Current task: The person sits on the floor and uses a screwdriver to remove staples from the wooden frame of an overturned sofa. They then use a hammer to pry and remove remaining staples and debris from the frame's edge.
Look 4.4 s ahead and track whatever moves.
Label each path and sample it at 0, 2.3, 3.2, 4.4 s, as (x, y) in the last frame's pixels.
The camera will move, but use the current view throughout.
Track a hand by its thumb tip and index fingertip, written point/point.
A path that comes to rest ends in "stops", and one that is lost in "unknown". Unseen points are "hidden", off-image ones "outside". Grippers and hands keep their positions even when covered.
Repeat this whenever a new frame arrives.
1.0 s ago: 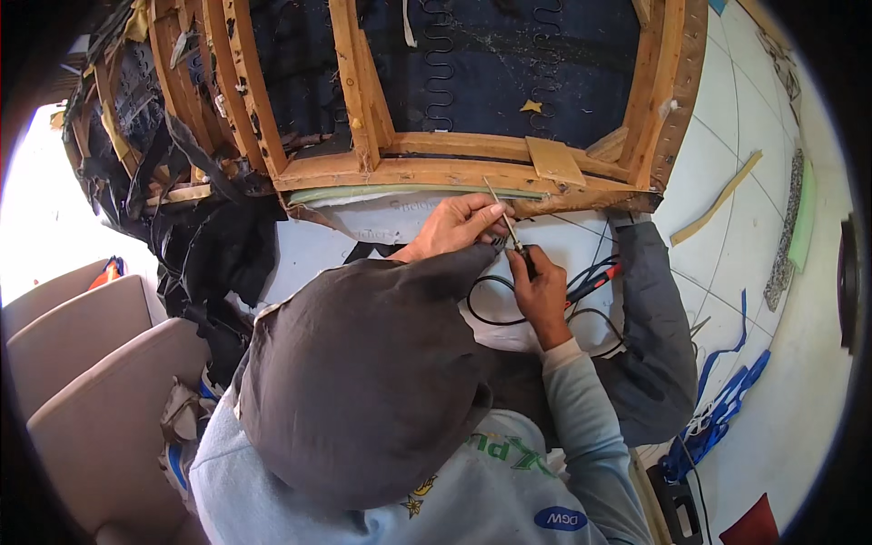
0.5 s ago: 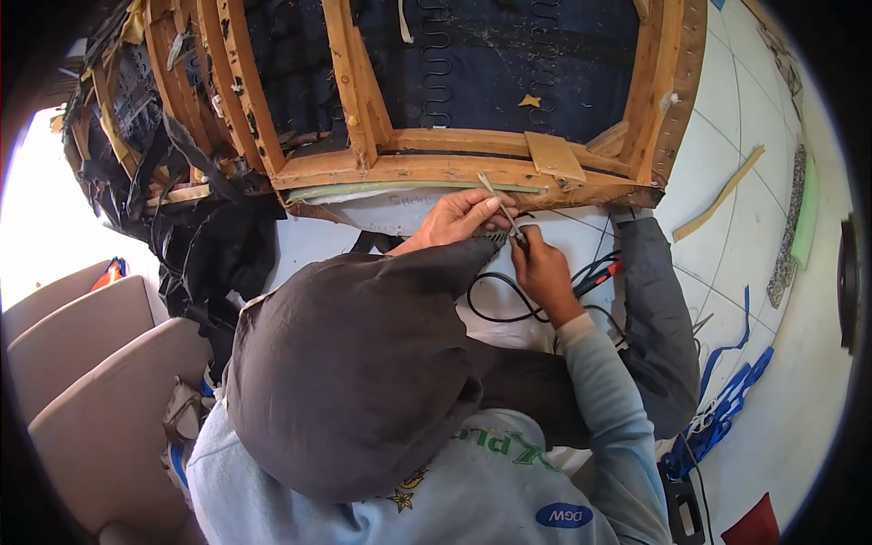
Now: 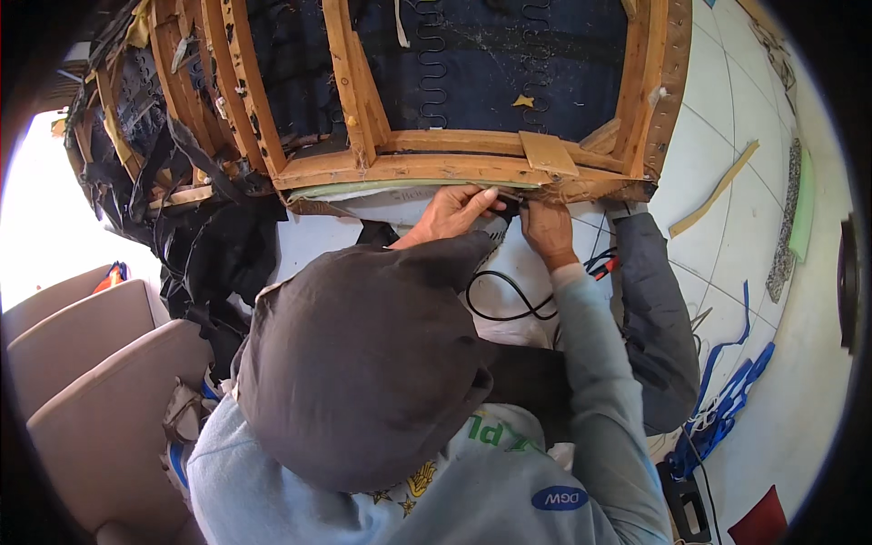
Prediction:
black-handled screwdriver: (515, 200) (516, 232) (509, 243) (493, 234)
left hand: (491, 188)/(506, 192) (449, 188)/(446, 167) (455, 174)/(458, 198) (455, 173)/(465, 192)
right hand: (520, 207)/(526, 192) (527, 254)/(531, 233) (500, 269)/(510, 256) (490, 254)/(495, 239)

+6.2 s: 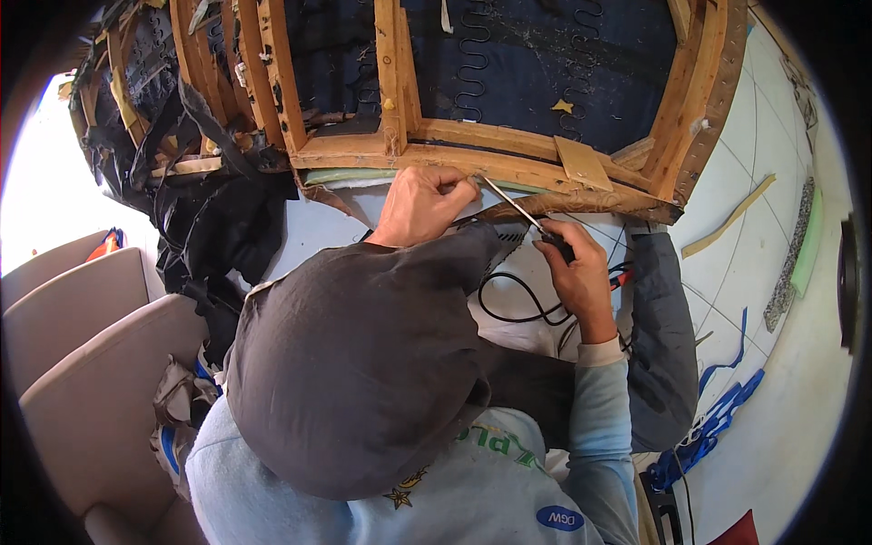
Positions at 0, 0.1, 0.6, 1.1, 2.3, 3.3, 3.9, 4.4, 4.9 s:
black-handled screwdriver: (534, 222) (530, 223) (515, 226) (500, 228) (510, 229) (500, 215) (505, 218) (509, 209) (505, 188)
left hand: (468, 185)/(466, 193) (469, 186)/(462, 194) (496, 192)/(487, 209) (497, 180)/(496, 197) (487, 181)/(493, 196) (479, 178)/(490, 195) (483, 177)/(490, 195) (480, 175)/(485, 191) (477, 177)/(484, 184)
right hand: (541, 244)/(545, 222) (538, 245)/(543, 224) (525, 238)/(519, 239) (512, 231)/(498, 264) (508, 247)/(507, 252) (503, 234)/(515, 233) (511, 235)/(512, 245) (507, 229)/(519, 230) (512, 191)/(532, 171)

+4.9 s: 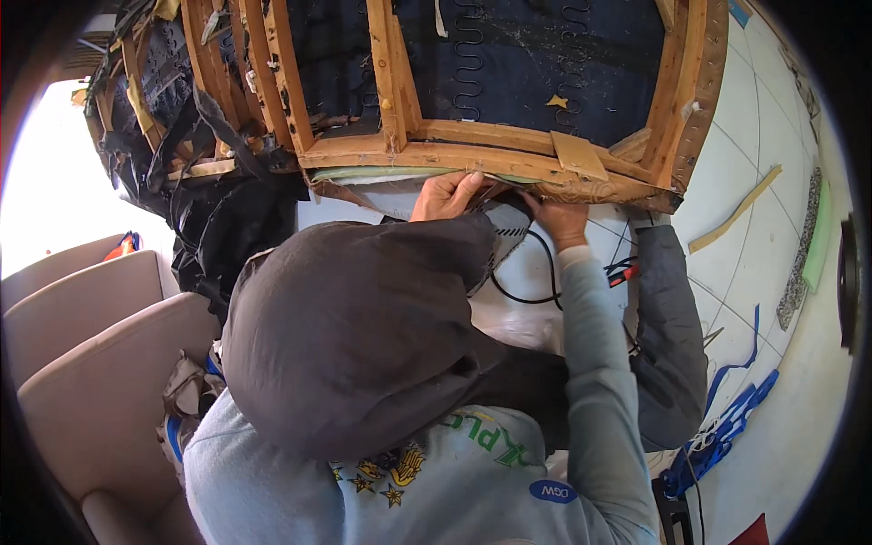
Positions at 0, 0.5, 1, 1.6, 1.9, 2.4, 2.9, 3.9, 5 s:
black-handled screwdriver: (510, 188) (533, 231) (508, 231) (499, 225) (520, 224) (516, 213) (508, 228) (529, 225) (525, 223)
left hand: (479, 175)/(487, 183) (446, 149)/(461, 148) (498, 196)/(495, 203) (498, 189)/(504, 198) (508, 186)/(515, 203) (503, 182)/(511, 195) (504, 184)/(511, 199) (494, 188)/(497, 196) (500, 178)/(500, 190)
right hand: (517, 191)/(535, 171) (532, 254)/(546, 252) (510, 252)/(513, 260) (495, 250)/(499, 251) (515, 239)/(526, 237) (508, 223)/(526, 221) (502, 242)/(512, 239) (529, 239)/(541, 246) (525, 239)/(530, 249)

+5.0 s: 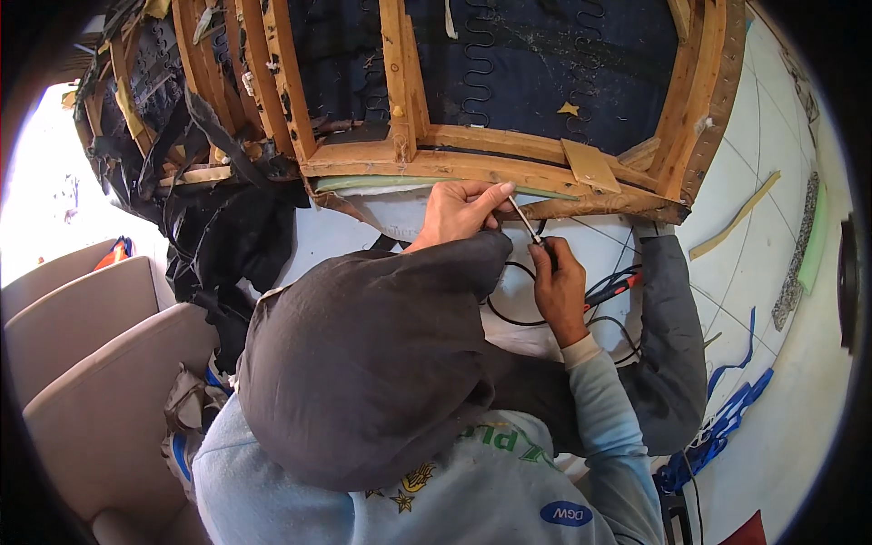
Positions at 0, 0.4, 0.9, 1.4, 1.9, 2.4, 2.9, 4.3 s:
black-handled screwdriver: (531, 232) (506, 241) (549, 253) (540, 249) (550, 256) (605, 233) (600, 221) (571, 255)
left hand: (510, 188)/(507, 199) (501, 178)/(508, 197) (529, 203)/(529, 213) (540, 175)/(543, 158) (540, 166)/(527, 161) (523, 158)/(543, 153) (518, 167)/(545, 163) (556, 190)/(548, 165)
right hand: (532, 248)/(536, 257) (523, 244)/(499, 274) (546, 276)/(542, 276) (540, 271)/(525, 276) (551, 286)/(551, 279) (621, 262)/(626, 238) (618, 249)/(622, 228) (569, 277)/(569, 265)

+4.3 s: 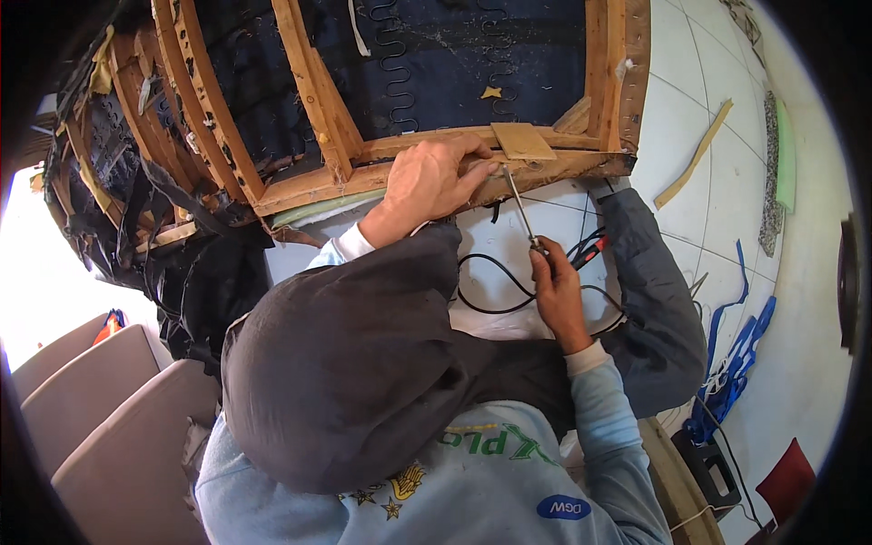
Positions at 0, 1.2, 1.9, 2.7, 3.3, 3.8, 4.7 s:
black-handled screwdriver: (530, 233) (495, 225) (539, 230) (488, 228) (506, 246) (527, 218) (599, 215)
left hand: (493, 174)/(482, 152) (507, 177)/(468, 150) (498, 171)/(497, 162) (492, 180)/(480, 149) (503, 199)/(505, 215) (502, 184)/(520, 191) (522, 154)/(513, 150)
right hand: (532, 255)/(531, 244) (487, 228)/(483, 243) (539, 248)/(540, 248) (479, 242)/(474, 249) (519, 252)/(489, 268) (532, 239)/(543, 236) (610, 244)/(621, 225)

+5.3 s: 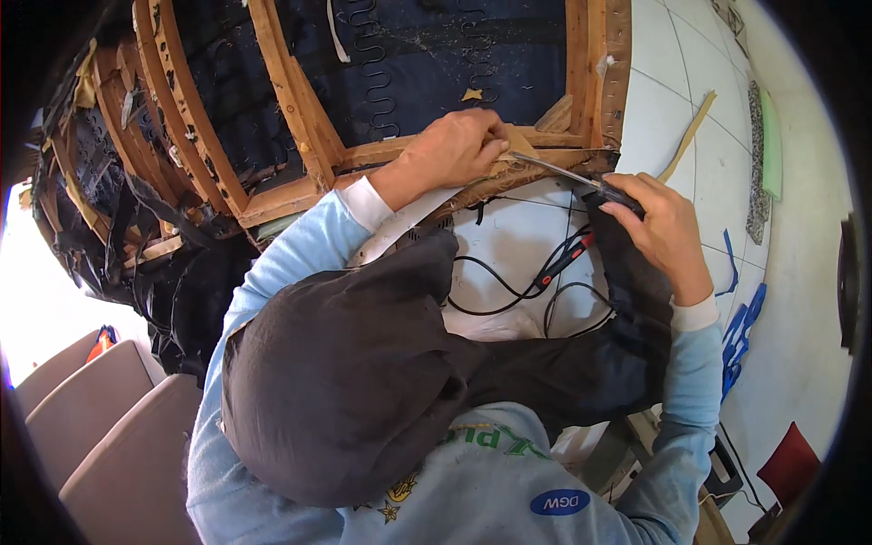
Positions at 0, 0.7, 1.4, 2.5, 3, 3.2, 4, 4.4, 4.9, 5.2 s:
black-handled screwdriver: (589, 183) (578, 173) (575, 176) (590, 196) (543, 223) (535, 238) (528, 229) (525, 228) (525, 250) (548, 244)
left hand: (505, 143)/(494, 135) (476, 144)/(501, 141) (479, 140)/(501, 129) (473, 212)/(494, 184) (516, 214)/(510, 198) (520, 195)/(512, 191) (526, 191)/(524, 198) (528, 185)/(525, 194) (541, 183)/(545, 193) (533, 135)/(530, 114)
right hand: (610, 205)/(613, 180) (604, 192)/(603, 170) (594, 192)/(604, 185) (568, 217)/(567, 223) (547, 242)/(544, 236) (539, 255)/(534, 246) (535, 241)/(523, 247) (523, 244)/(519, 253) (535, 260)/(505, 285) (543, 264)/(528, 266)

